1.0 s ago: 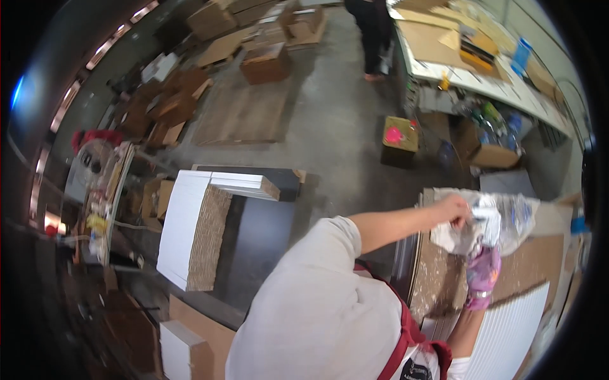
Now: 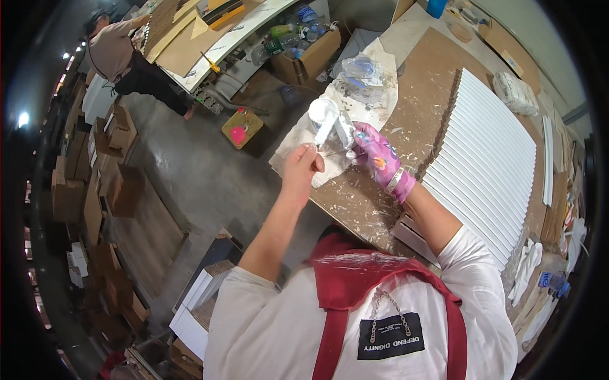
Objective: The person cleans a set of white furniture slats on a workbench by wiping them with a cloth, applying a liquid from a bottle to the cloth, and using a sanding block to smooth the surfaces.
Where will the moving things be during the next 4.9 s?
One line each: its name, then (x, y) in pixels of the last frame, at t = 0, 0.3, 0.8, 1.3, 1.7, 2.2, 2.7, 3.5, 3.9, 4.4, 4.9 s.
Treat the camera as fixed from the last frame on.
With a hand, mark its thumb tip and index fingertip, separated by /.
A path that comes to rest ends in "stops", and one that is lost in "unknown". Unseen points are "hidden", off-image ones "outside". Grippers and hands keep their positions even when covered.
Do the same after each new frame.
narrow white-coated putty spatula: (324, 130) (341, 140) (321, 123) (341, 125) (340, 129) (332, 128) (309, 115) hidden hidden hidden hidden
flat rectangular scraper with white putty: (344, 130) (346, 123) (350, 120) (345, 114) (343, 119) (347, 121) (350, 124) (506, 259) (503, 285) (498, 272) (441, 209)
left hand: (313, 148)/(320, 152) (327, 154)/(334, 158) (314, 139)/(320, 141) (325, 138)/(331, 144) (320, 140)/(325, 149) (324, 142)/(328, 149) (298, 127)/(300, 132) (393, 236)/(394, 192) (385, 223)/(387, 187) (395, 230)/(397, 189) (392, 229)/(396, 201)
right hand: (354, 136)/(349, 129) (350, 139)/(353, 125) (363, 119)/(355, 122) (363, 118)/(354, 120) (363, 123)/(353, 124) (360, 123)/(349, 122) (371, 129)/(355, 126) (506, 277)/(501, 253) (500, 300)/(498, 283) (495, 281)/(500, 270) (440, 225)/(452, 209)

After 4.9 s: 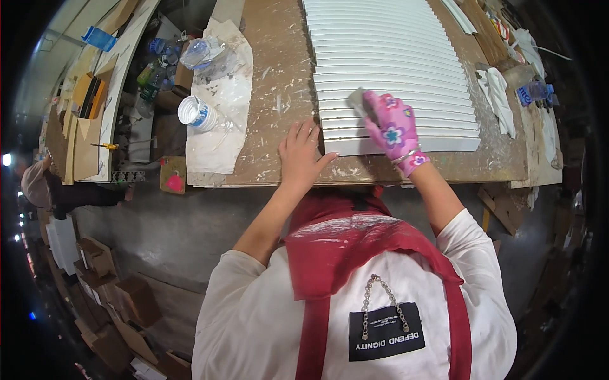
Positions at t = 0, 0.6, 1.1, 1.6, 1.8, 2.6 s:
flat rectangular scraper with white putty: (358, 102) (353, 103) (352, 125) (469, 116) (389, 125) (326, 106)
left hand: (332, 156)/(316, 128) (332, 158)/(319, 129) (330, 158)/(315, 129) (335, 157)/(312, 117) (323, 158)/(301, 120) (337, 157)/(311, 119)
right hand: (369, 116)/(368, 94) (366, 122)/(364, 97) (371, 144)/(367, 121) (474, 123)/(475, 116) (410, 133)/(405, 126) (349, 125)/(340, 105)

